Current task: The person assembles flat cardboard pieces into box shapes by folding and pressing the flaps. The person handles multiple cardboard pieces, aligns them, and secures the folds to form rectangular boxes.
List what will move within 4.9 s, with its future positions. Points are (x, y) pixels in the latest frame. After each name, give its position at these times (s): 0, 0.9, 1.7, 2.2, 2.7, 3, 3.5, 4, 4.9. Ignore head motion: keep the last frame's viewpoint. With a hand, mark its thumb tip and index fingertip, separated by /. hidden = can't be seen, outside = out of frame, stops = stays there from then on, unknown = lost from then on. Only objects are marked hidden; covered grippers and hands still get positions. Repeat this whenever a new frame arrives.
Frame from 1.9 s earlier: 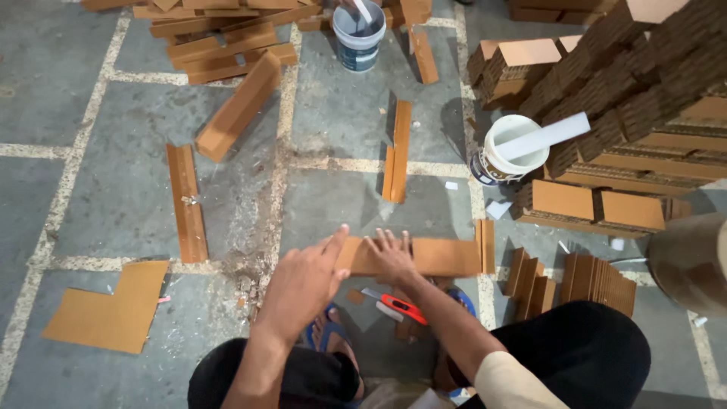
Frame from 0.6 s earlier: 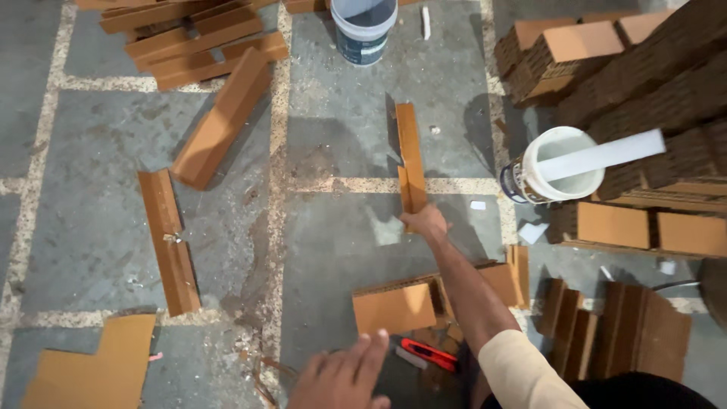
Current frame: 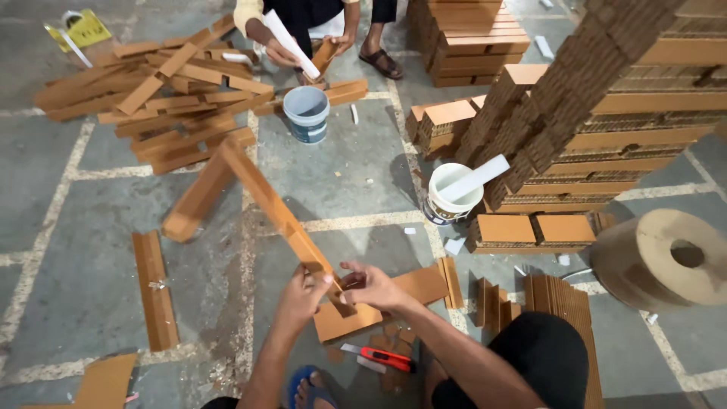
notched cardboard angle strip: (284, 222) (321, 229) (398, 235) (410, 267) (374, 280) (362, 283) (388, 271) (322, 244) (298, 235)
left hand: (328, 277)/(321, 265) (372, 289)/(365, 276) (390, 315)/(380, 292) (384, 336)/(372, 281) (378, 297)/(370, 274) (374, 289)/(369, 281) (391, 315)/(381, 272) (370, 296)/(369, 283) (325, 281)/(314, 271)
right hand: (344, 298)/(341, 264) (379, 324)/(369, 305) (401, 280)/(409, 230) (397, 291)/(403, 248) (377, 313)/(371, 289) (373, 308)/(370, 296) (393, 285)/(390, 257) (376, 327)/(369, 289) (399, 311)/(393, 265)

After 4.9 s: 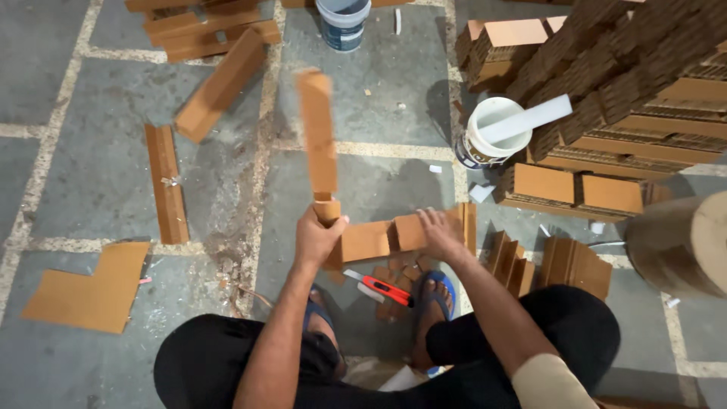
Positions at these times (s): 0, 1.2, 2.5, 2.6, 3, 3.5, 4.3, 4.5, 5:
notched cardboard angle strip: (323, 170) (317, 173) (353, 224) (353, 225) (365, 224) (352, 232) stops
notched honeycomb cardboard block: (392, 236) (336, 244) (356, 242) (358, 244) (369, 240) (358, 249) stops
left hand: (344, 218)/(334, 205) (327, 223)/(314, 195) (327, 259)/(331, 221) (325, 258)/(332, 225) (344, 268)/(344, 227) (279, 237)/(279, 237) (357, 261)/(344, 219) (351, 263)/(349, 222) (348, 266)/(348, 223)
right hand: (415, 259)/(418, 212) (365, 214)/(356, 201) (381, 251)/(373, 210) (381, 247)/(373, 210) (389, 243)/(391, 203) (421, 205)/(420, 199) (378, 261)/(376, 213) (376, 257)/(369, 212) (377, 253)/(369, 213)

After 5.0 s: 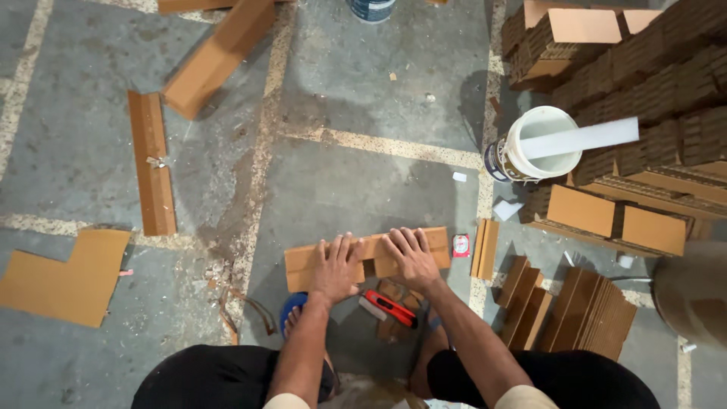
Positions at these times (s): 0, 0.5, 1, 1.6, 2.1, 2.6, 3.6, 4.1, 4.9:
left hand: (355, 287)/(360, 241) (354, 267)/(359, 244) (351, 267)/(355, 242) (352, 268)/(358, 244) (354, 268)/(357, 244) (351, 265)/(357, 241) (350, 268)/(355, 243) (377, 247)/(358, 240) (303, 240)/(286, 242)
right hand: (389, 278)/(386, 236) (391, 281)/(386, 233) (359, 228)/(366, 222) (410, 225)/(419, 224) (367, 235)/(370, 226) (407, 222)/(413, 221) (387, 279)/(380, 239) (390, 276)/(380, 248) (392, 273)/(383, 247)

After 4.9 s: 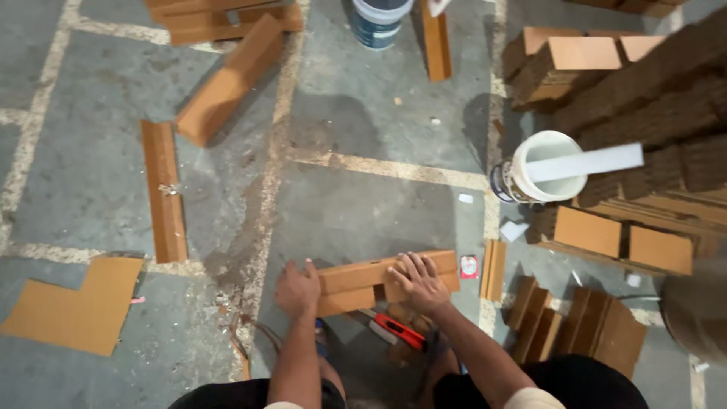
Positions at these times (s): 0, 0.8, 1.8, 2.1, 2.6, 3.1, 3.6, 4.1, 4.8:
notched cardboard angle strip: (376, 274) (374, 270) (376, 259) (374, 260) (385, 257) (389, 260) (387, 253) (391, 261) (389, 250)
notched honeycomb cardboard block: (378, 292) (375, 289) (378, 277) (376, 278) (387, 279) (389, 281) (388, 275) (391, 283) (390, 272)
red utility knife: (399, 331) (399, 331) (375, 343) (388, 353) stops
small white blade case: (383, 333) (383, 333) (367, 362) stops
left hand: (309, 259)/(292, 261) (296, 264)/(297, 280) (299, 254)/(299, 276) (300, 253)/(299, 274) (310, 270)/(311, 256) (380, 259)/(372, 247) (382, 247)/(373, 240) (353, 264)/(339, 252) (384, 250)/(373, 243)
right hand: (399, 292)/(390, 266) (400, 298)/(388, 263) (382, 351)/(374, 339) (430, 259)/(444, 245) (467, 258)/(462, 255) (400, 258)/(408, 244) (393, 243)/(398, 239) (438, 258)/(446, 247) (386, 252)/(390, 241)

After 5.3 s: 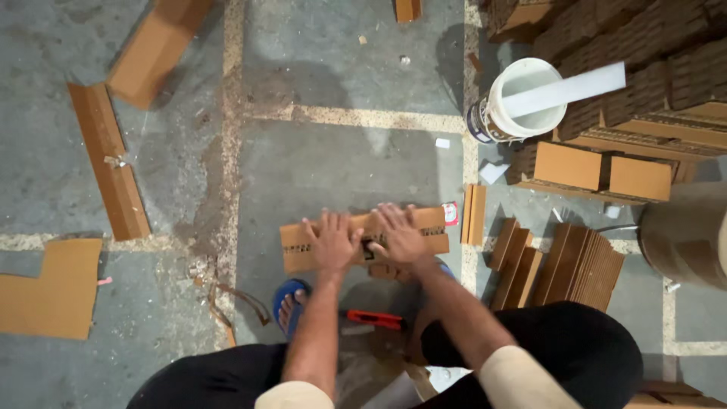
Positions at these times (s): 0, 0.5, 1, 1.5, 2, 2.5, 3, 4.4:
left hand: (360, 227)/(344, 211) (334, 255)/(317, 228) (365, 275)/(365, 225) (382, 269)/(367, 217) (387, 261)/(379, 215) (319, 258)/(324, 225) (351, 276)/(348, 222) (304, 245)/(280, 235)
right hand: (372, 243)/(379, 208) (417, 266)/(411, 221) (414, 267)/(411, 217) (406, 262)/(405, 210) (398, 258)/(400, 210) (424, 262)/(424, 213) (388, 270)/(395, 215) (436, 230)/(445, 225)

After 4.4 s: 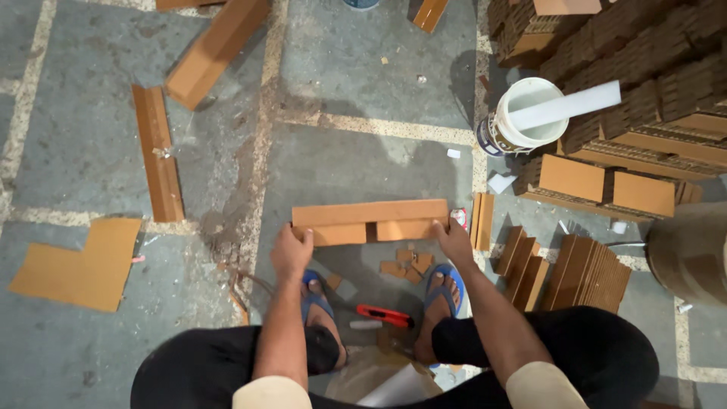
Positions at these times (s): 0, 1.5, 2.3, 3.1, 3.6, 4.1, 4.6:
left hand: (310, 231)/(289, 222) (320, 246)/(324, 217) (371, 244)/(362, 208) (367, 248)/(366, 203) (372, 231)/(372, 198) (310, 197)/(289, 193) (296, 208)/(297, 215)
right hand: (434, 221)/(444, 219) (415, 254)/(425, 205) (359, 208)/(369, 186) (419, 199)/(425, 190) (379, 196)/(388, 184) (419, 186)/(428, 186) (451, 182)/(451, 193)

